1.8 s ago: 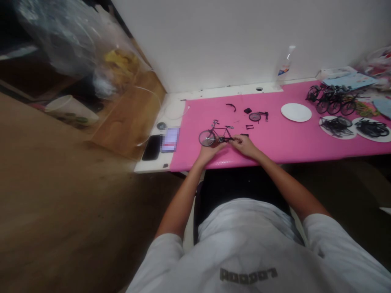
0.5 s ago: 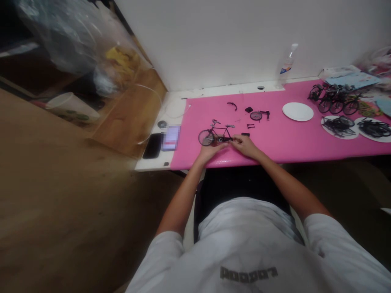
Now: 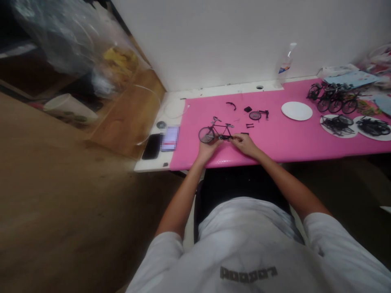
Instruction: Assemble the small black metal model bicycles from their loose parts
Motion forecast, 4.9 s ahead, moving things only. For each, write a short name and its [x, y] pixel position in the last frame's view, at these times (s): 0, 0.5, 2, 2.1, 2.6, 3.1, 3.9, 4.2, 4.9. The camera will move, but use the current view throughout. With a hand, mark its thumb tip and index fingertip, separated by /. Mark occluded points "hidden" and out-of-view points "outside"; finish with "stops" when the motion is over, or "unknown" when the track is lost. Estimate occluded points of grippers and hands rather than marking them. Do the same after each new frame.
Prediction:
black model bicycle frame with front wheel: [216, 133] [216, 132] [218, 130] [216, 128] [214, 126] [214, 127] [228, 120] [223, 128] [221, 130]
left hand: [223, 140]/[219, 135] [223, 139]/[219, 134] [228, 139]/[221, 133] [226, 137]/[220, 131] [223, 135]/[217, 126] [226, 135]/[219, 128] [228, 135]/[226, 128] [231, 136]/[229, 132] [230, 134]/[229, 137]
right hand: [229, 140]/[230, 143] [228, 139]/[229, 142] [231, 141]/[228, 134] [232, 140]/[231, 129] [228, 136]/[229, 133] [228, 134]/[231, 138] [242, 127]/[239, 122] [236, 135]/[231, 129] [237, 138]/[227, 135]

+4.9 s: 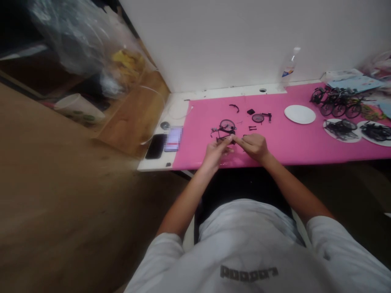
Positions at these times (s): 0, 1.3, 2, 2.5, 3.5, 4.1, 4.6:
black model bicycle frame with front wheel: [225, 132] [217, 124] [222, 125] stops
left hand: [233, 136]/[232, 138] [229, 135]/[224, 136] [231, 138]/[227, 137] stops

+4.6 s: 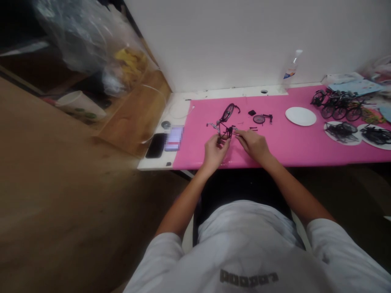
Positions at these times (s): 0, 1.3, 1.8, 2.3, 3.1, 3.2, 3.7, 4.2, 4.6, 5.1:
black model bicycle frame with front wheel: [225, 125] [222, 125] [222, 128] [222, 131] [221, 133] [222, 132] [221, 131] [224, 130] [224, 130] [227, 131]
small screwdriver with dark handle: [239, 136] [242, 137] [258, 131] [258, 130] [258, 130] [258, 130] [259, 131] [247, 129] [243, 133] [237, 140]
right hand: [236, 136]/[234, 132] [236, 136]/[237, 136] [256, 132]/[256, 134] [255, 131]/[256, 133] [257, 129]/[257, 134] [257, 129]/[257, 134] [255, 130]/[257, 134] [251, 124]/[253, 136] [243, 131]/[244, 136] [239, 136]/[241, 145]

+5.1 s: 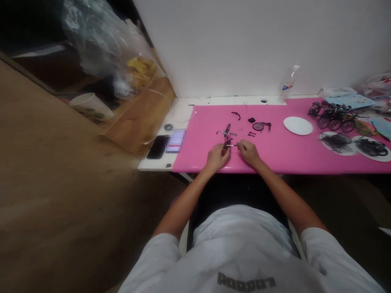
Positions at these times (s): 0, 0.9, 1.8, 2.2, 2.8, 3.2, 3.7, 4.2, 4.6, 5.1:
right hand: [238, 142]/[240, 150] [238, 142]/[242, 150] [235, 144]/[240, 151] [235, 144]/[237, 150] [234, 145]/[234, 146] [237, 145]/[232, 145] [237, 144]/[235, 141] [238, 144]/[236, 144] [240, 143]/[236, 144] [241, 141]/[240, 140]

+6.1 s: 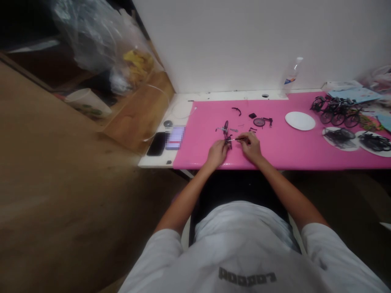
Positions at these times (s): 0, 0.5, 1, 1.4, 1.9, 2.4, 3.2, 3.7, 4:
small screwdriver with dark handle: [239, 139] [240, 140] [241, 140] [240, 140] [241, 140] [240, 140] [243, 135] [266, 128] [265, 131]
right hand: [239, 140]/[238, 139] [237, 139]/[237, 140] [237, 139]/[237, 140] [236, 139]/[237, 141] [236, 138]/[238, 142] [235, 139]/[237, 142] [239, 133]/[240, 134] [266, 131]/[266, 129] [263, 132]/[263, 131]

